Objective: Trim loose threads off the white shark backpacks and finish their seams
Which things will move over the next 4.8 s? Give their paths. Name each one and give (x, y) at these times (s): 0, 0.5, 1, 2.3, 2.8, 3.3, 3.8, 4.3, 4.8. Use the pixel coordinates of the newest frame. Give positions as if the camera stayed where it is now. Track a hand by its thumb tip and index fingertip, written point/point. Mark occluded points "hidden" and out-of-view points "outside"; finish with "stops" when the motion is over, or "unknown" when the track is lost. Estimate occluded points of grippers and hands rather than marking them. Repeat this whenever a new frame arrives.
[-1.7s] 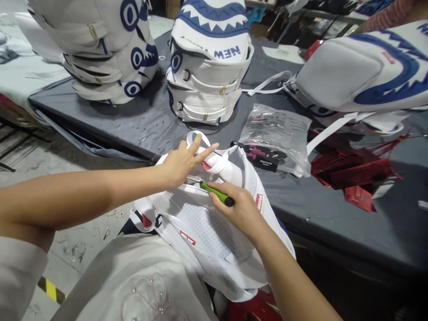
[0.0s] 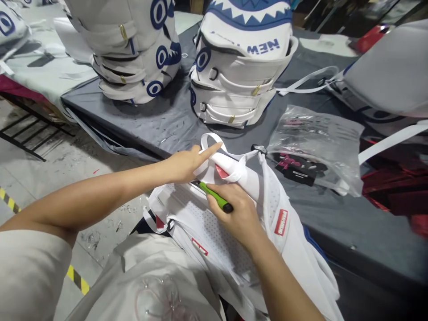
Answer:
white shark backpack: (234, 236) (230, 237) (229, 235) (223, 227) (216, 194) (224, 220) (229, 246) (223, 237) (215, 225)
green and black pen-shaped tool: (214, 196) (214, 198) (213, 198) (371, 246) (344, 248) (318, 250) (294, 252) (235, 201) (213, 198)
left hand: (191, 173)/(220, 144) (191, 173)/(221, 145) (192, 172)/(221, 145) (192, 171)/(218, 147) (195, 176)/(222, 145) (219, 178)/(223, 143) (224, 202)/(215, 204) (184, 192)/(178, 165) (186, 193)/(184, 172)
right hand: (211, 196)/(205, 188) (207, 195)/(204, 188) (206, 195)/(202, 187) (320, 200)/(307, 188) unknown

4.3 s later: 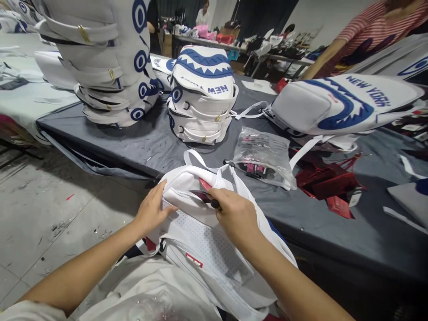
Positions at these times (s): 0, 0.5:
white shark backpack: (211, 236) (203, 228)
green and black pen-shaped tool: (215, 203) (199, 205)
right hand: (223, 201)/(208, 198) (205, 203)/(198, 209)

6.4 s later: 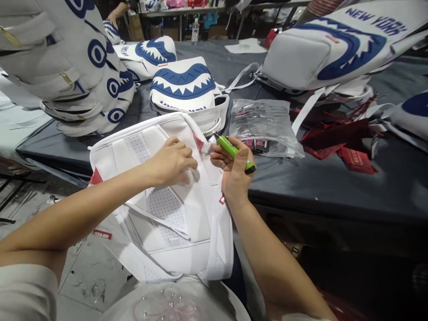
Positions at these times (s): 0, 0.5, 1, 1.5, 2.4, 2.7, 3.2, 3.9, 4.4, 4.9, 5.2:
white shark backpack: (164, 196) (164, 193) (159, 194) (158, 198) (162, 196) (162, 195) (165, 196) (157, 195) (158, 210) (160, 199) (161, 196)
green and black pen-shaped tool: (233, 152) (212, 199) (203, 178) (198, 175) (206, 213) (198, 180) (201, 168) (191, 174) (155, 133) (219, 180) (239, 173)
left hand: (187, 178)/(191, 170) (192, 176)/(188, 171) (189, 174)/(186, 174) (184, 173)/(186, 174) (182, 177)/(182, 176) (182, 175)/(181, 177) (184, 175)/(184, 177) (142, 136)/(135, 139) (146, 142)/(137, 137) (190, 174)/(187, 168) (190, 182)/(185, 182)
right hand: (238, 145)/(225, 138) (207, 182)/(191, 174) (203, 179)/(195, 179) (199, 175)/(187, 171) (203, 207)/(193, 202) (197, 178)/(194, 177) (195, 173)/(189, 178) (199, 162)/(198, 169) (165, 126)/(167, 132) (207, 179)/(208, 170) (219, 167)/(218, 176)

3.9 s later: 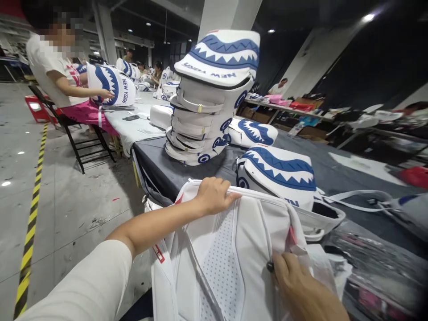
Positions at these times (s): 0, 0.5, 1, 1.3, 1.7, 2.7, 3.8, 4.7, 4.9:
white shark backpack: (231, 259) (232, 280) (227, 265) (234, 263) (232, 255) (228, 247) outside outside outside
green and black pen-shaped tool: (271, 266) (263, 204) outside outside outside outside outside outside outside
left hand: (240, 192)/(226, 188) (246, 203)/(234, 190) (273, 266)/(273, 257) (276, 279)/(268, 273) (279, 277)/(269, 268) (274, 269)/(264, 268) unknown
right hand: (293, 263)/(284, 268) (283, 208)/(275, 210) (320, 305)/(316, 291) (343, 304)/(331, 312) (305, 293)/(299, 302) (301, 286)/(297, 293) outside/(320, 320) outside/(273, 320) outside/(274, 319)

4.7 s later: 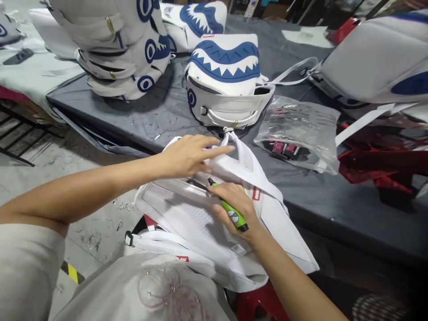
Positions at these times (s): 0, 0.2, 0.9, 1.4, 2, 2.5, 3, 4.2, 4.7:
white shark backpack: (214, 214) (213, 211) (207, 213) (209, 206) (213, 206) (210, 203) stops
green and black pen-shaped tool: (228, 206) (230, 202) (236, 204) (227, 152) (241, 193) (224, 182) (217, 187) (211, 185) (211, 185)
left hand: (211, 167)/(230, 149) (213, 157)/(234, 141) (202, 172)/(229, 151) (205, 165)/(228, 136) (207, 167)/(228, 142) (206, 165)/(229, 139) (202, 162)/(229, 139) (202, 160)/(229, 141) (196, 164)/(225, 144)
right hand: (214, 203)/(208, 190) (215, 202)/(208, 189) (222, 191)/(220, 176) (215, 162)/(222, 144) (228, 189)/(231, 167) (219, 183)/(210, 179) (217, 189)/(208, 183) (206, 183)/(201, 178) (207, 183)/(203, 178)

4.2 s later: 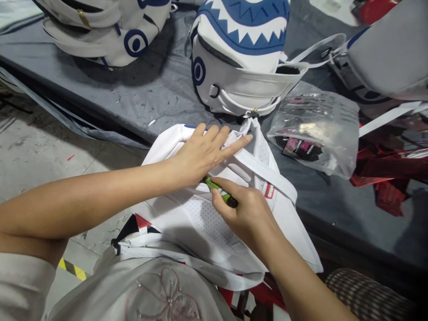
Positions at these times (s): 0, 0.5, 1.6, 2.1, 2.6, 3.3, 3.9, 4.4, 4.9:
white shark backpack: (217, 210) (219, 211) (223, 219) (220, 218) (215, 214) (216, 207) (204, 210) (212, 217) (214, 219)
green and black pen-shaped tool: (221, 192) (221, 192) (211, 190) (193, 189) (192, 192) (189, 187) (184, 182) (276, 183) (366, 184)
black and pink card tag: hidden hidden hidden hidden hidden hidden hidden (311, 146) (300, 148)
left hand: (210, 158)/(250, 136) (201, 162)/(246, 141) (177, 159)/(223, 135) (176, 150)/(224, 136) (184, 158)/(224, 136) (180, 157)/(224, 136) (175, 152)/(215, 137) (173, 152)/(209, 139) (173, 155)/(210, 138)
right hand: (215, 190)/(207, 180) (217, 190)/(209, 180) (205, 189)/(197, 179) (187, 188)/(180, 176) (186, 189)/(181, 177) (184, 187)/(178, 175) (183, 187)/(175, 180) (319, 151)/(318, 154) (319, 153)/(310, 156)

